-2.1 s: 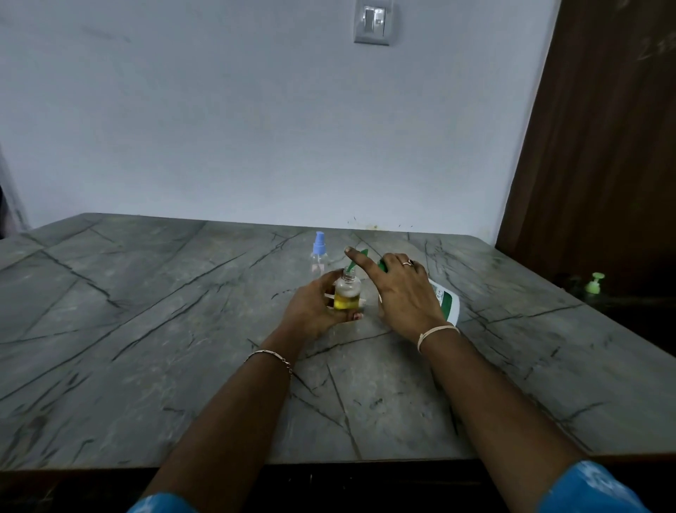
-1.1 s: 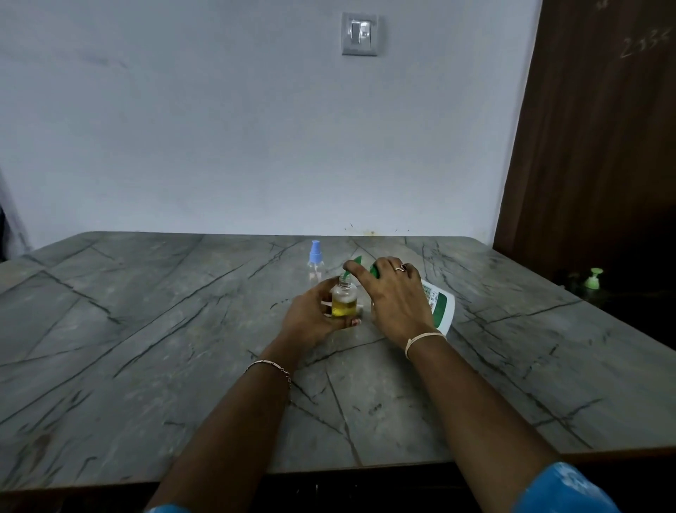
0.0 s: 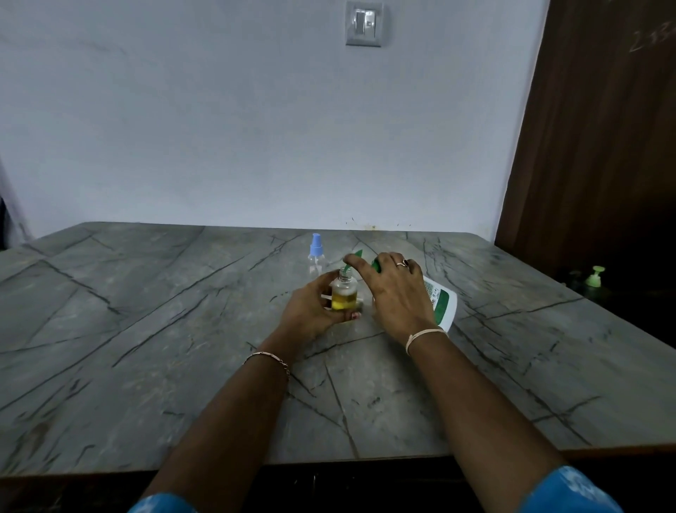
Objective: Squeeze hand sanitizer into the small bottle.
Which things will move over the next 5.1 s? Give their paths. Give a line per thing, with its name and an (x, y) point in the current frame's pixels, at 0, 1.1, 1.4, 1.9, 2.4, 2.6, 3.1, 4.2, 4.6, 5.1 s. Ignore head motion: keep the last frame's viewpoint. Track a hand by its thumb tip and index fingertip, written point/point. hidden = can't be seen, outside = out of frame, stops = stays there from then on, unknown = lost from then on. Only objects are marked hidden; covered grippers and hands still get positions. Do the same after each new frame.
right hand: (376, 289)/(352, 249) (375, 292)/(353, 251) (373, 290)/(353, 251) (370, 293)/(353, 251) (373, 290)/(351, 247) (371, 293)/(352, 251) (372, 292)/(352, 251) (355, 313)/(348, 244) (373, 305)/(356, 235) (371, 301)/(352, 250)

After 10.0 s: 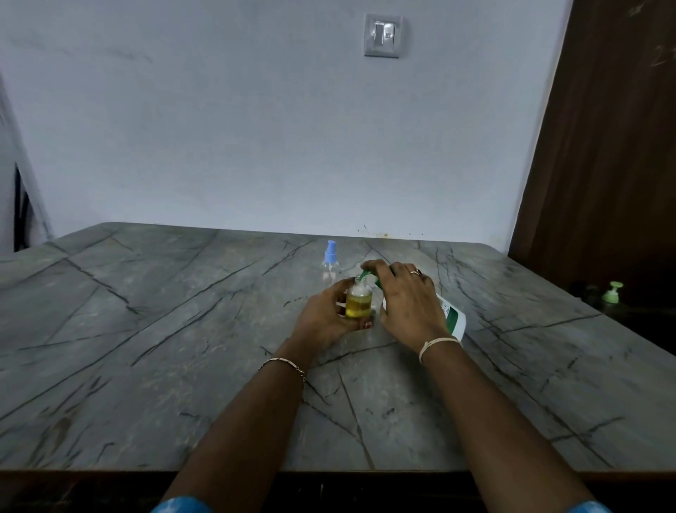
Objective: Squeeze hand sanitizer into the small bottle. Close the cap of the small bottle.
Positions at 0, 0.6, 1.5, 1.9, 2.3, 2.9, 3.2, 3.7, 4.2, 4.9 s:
small clear bottle: (358, 301) (359, 301) (359, 302) (359, 302) (359, 301) (358, 301) (359, 301) (346, 298) (341, 296) (341, 297)
white and green sanitizer pump bottle: (420, 306) (421, 306) (423, 306) (426, 306) (429, 299) (424, 292) stops
white spray cap with dip tube: hidden hidden hidden hidden (372, 309) (372, 309) (372, 309) (372, 309) (361, 308) (388, 248)
left hand: (376, 324)/(358, 278) (374, 323)/(356, 278) (376, 324)/(358, 280) (376, 326)/(357, 279) (374, 324)/(359, 279) (374, 324)/(359, 279) (373, 325)/(357, 278) (363, 320)/(345, 277) (359, 317)/(339, 276) (357, 316)/(339, 275)
right hand: (380, 306)/(367, 261) (381, 304)/(367, 260) (386, 303)/(368, 259) (390, 308)/(368, 258) (394, 294)/(403, 229) (412, 264)/(436, 238) (412, 264)/(441, 234) (382, 295)/(372, 265) (354, 316)/(358, 302) (382, 252)/(379, 243)

